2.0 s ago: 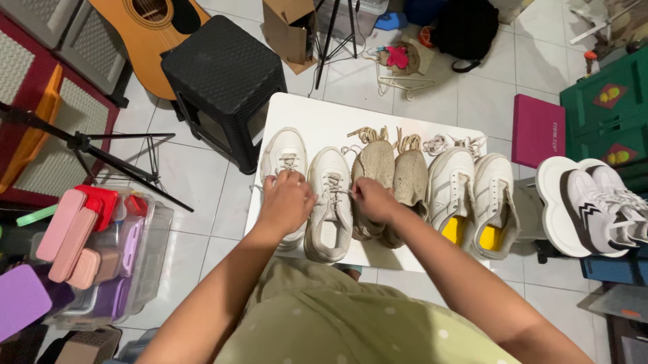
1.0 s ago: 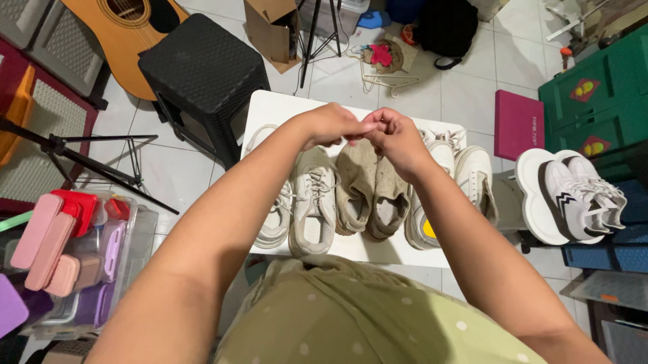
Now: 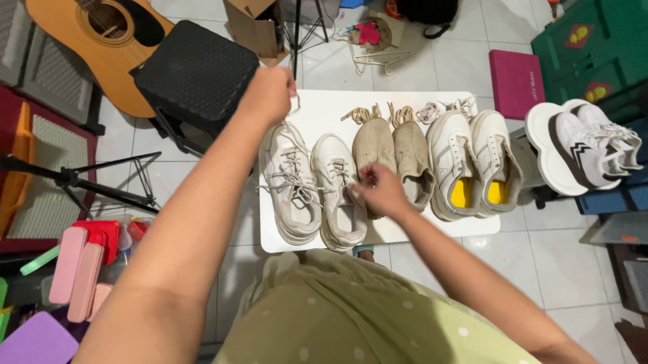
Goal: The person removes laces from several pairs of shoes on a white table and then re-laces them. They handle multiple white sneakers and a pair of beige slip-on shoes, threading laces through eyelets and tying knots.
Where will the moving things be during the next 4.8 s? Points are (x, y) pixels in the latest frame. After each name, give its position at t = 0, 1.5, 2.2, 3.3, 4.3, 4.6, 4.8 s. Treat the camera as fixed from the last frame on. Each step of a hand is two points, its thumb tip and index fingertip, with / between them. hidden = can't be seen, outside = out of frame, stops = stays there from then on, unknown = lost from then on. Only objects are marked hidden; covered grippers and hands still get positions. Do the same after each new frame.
off-white shoelace: (329, 170) (341, 188) (342, 188) (344, 188) (338, 184) stops
left hand: (289, 93)/(294, 92) (332, 195)/(335, 190) (339, 184)/(332, 182) (341, 190)/(340, 186) (327, 194)/(311, 183) (317, 191)/(315, 193) (314, 191)/(313, 190)
right hand: (352, 183)/(361, 177) (352, 190)/(347, 192) (351, 191)/(345, 193) (359, 188)/(358, 189) (355, 191)/(356, 189) (375, 185)/(369, 182) (394, 194)/(393, 186)

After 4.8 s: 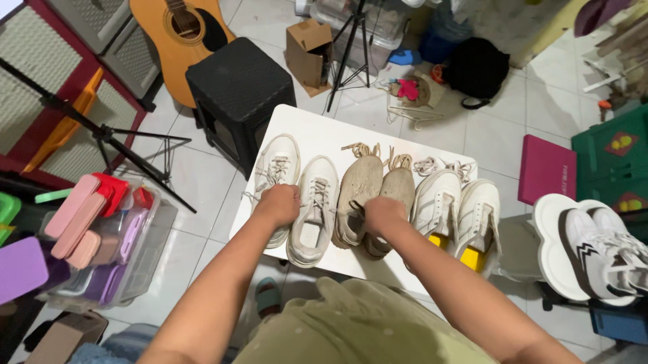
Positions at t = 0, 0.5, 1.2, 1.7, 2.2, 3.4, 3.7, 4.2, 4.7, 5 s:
off-white shoelace: (322, 199) (338, 207) (332, 204) (332, 203) (329, 201) (331, 198) (330, 198) (329, 204) (327, 202) (334, 191)
left hand: (296, 200)/(296, 200) (291, 199)/(292, 194) (318, 213)/(305, 213) (320, 224)/(312, 222) (325, 226)/(313, 213) (327, 223)/(316, 212) (328, 223)/(316, 212) (325, 225)/(321, 216) stops
right hand: (371, 224)/(374, 218) (386, 238)/(386, 234) (389, 169)/(380, 174) (353, 205)/(351, 206) (342, 207)/(344, 200) (339, 205)/(341, 196) (337, 207)/(337, 196) (343, 228)/(338, 218) (339, 225)/(335, 226) (328, 174)/(332, 173)

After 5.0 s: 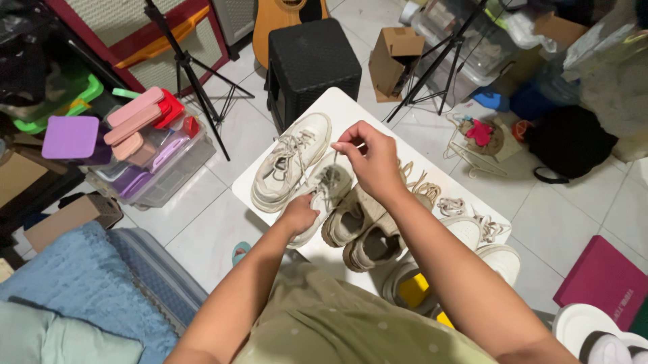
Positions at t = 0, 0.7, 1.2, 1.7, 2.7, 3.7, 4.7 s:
off-white shoelace: (331, 170) (321, 185) (314, 163) (329, 193) (327, 186) (340, 181) (325, 185)
left hand: (319, 212)/(322, 202) (325, 219)/(323, 202) (323, 207)/(322, 205) (321, 218)/(326, 208) (317, 205)/(321, 197) (326, 195)/(326, 195) (286, 147)/(289, 152)
right hand: (334, 151)/(337, 152) (326, 173)/(321, 171) (331, 94)/(335, 86) (345, 204)/(336, 199) (330, 204)/(331, 189) (327, 208)/(330, 192) (326, 211)/(333, 202)

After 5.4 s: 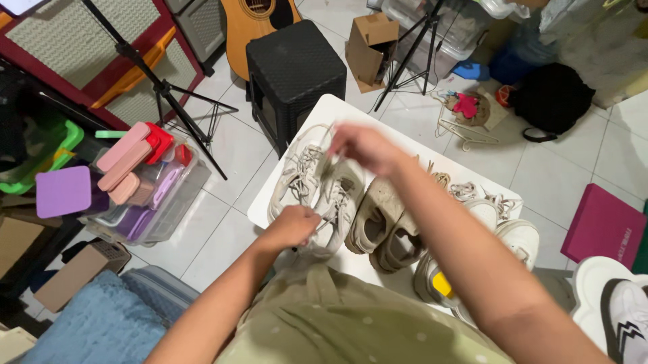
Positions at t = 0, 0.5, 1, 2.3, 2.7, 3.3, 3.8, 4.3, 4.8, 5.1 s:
white sneaker: (333, 207) (325, 200) (316, 197) (313, 197) (317, 196) (324, 199) (326, 196) (332, 197) (334, 202) (333, 208)
off-white shoelace: (334, 190) (332, 191) (327, 190) (311, 190) (311, 191) (313, 189) (312, 194) (313, 193) (317, 202) (330, 207)
left hand: (317, 218)/(312, 232) (317, 217)/(312, 205) (314, 217)/(311, 212) (319, 207)/(297, 203) (320, 206)/(298, 201) (304, 203)/(305, 211) (306, 203)/(306, 205) (307, 203)/(306, 202) (297, 223)/(297, 219) (297, 205)/(299, 204)
right hand: (330, 140)/(334, 143) (370, 122)/(356, 127) (355, 170)/(352, 172) (322, 194)/(314, 192) (319, 192)/(310, 193) (319, 193)/(312, 189) (314, 193)/(311, 192) (310, 197)/(311, 191) (330, 187)/(318, 184) (349, 175)/(341, 177)

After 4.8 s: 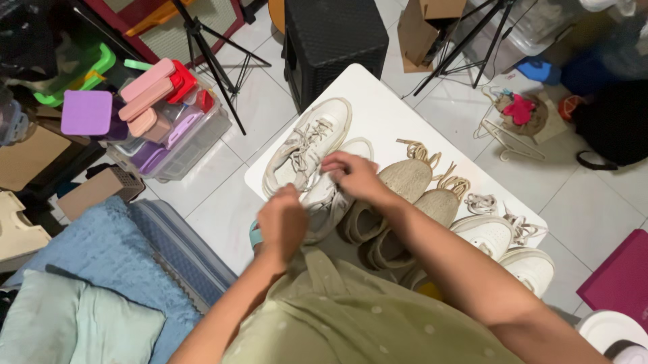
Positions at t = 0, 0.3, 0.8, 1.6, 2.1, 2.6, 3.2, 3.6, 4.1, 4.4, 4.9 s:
white sneaker: (332, 191) (330, 197) (319, 202) (317, 191) (320, 184) (313, 180) (315, 180) (310, 180) (314, 181) (315, 184) (311, 189)
off-white shoelace: (319, 185) (330, 194) (331, 188) (326, 186) (331, 183) (323, 179) (324, 182) (323, 181) (324, 179) (320, 194) (336, 184)
left hand: (293, 201)/(294, 197) (294, 184)/(296, 184) (296, 183)/(293, 184) (321, 184)/(321, 181) (311, 186)/(314, 174) (313, 179)/(311, 167) (316, 183)/(324, 179) (300, 190)/(322, 188) (295, 194)/(320, 184) (296, 197)/(320, 186) (306, 193)/(317, 189)
right hand: (337, 173)/(326, 167) (361, 165)/(353, 165) (390, 182)/(384, 181) (305, 210)/(314, 206) (311, 213)/(319, 203) (306, 210)/(315, 201) (307, 202)/(318, 196) (310, 208)/(313, 203) (301, 201)/(312, 191) (321, 215)/(327, 214) (452, 204)/(452, 202)

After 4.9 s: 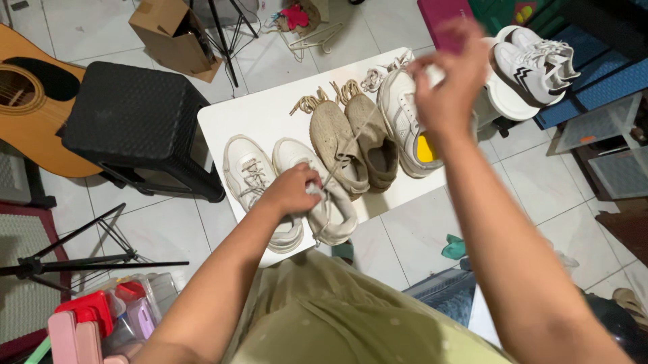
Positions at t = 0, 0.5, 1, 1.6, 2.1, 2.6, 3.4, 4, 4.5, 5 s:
white sneaker: (315, 191) (315, 188) (312, 181) (323, 176) stops
off-white shoelace: (342, 158) (326, 180) (320, 178) (342, 157) (325, 155) (338, 151) (323, 165) (321, 163) (331, 160) (325, 163)
left hand: (318, 197)/(317, 186) (324, 166)/(326, 176) (319, 163)/(319, 167) (351, 146)/(352, 157) (321, 149)/(324, 153) (342, 152)/(344, 147) (318, 195)/(315, 169) (317, 166)/(313, 169) (323, 159)/(320, 164) (330, 166)/(332, 159)
right hand: (416, 72)/(417, 70) (350, 143)/(356, 147) (327, 196)/(330, 188) (360, 81)/(340, 78) (340, 153)/(333, 142) (337, 152)/(327, 152) (349, 164)/(340, 160) (335, 158)/(343, 168) (338, 154)/(328, 156) (331, 163)/(327, 160)

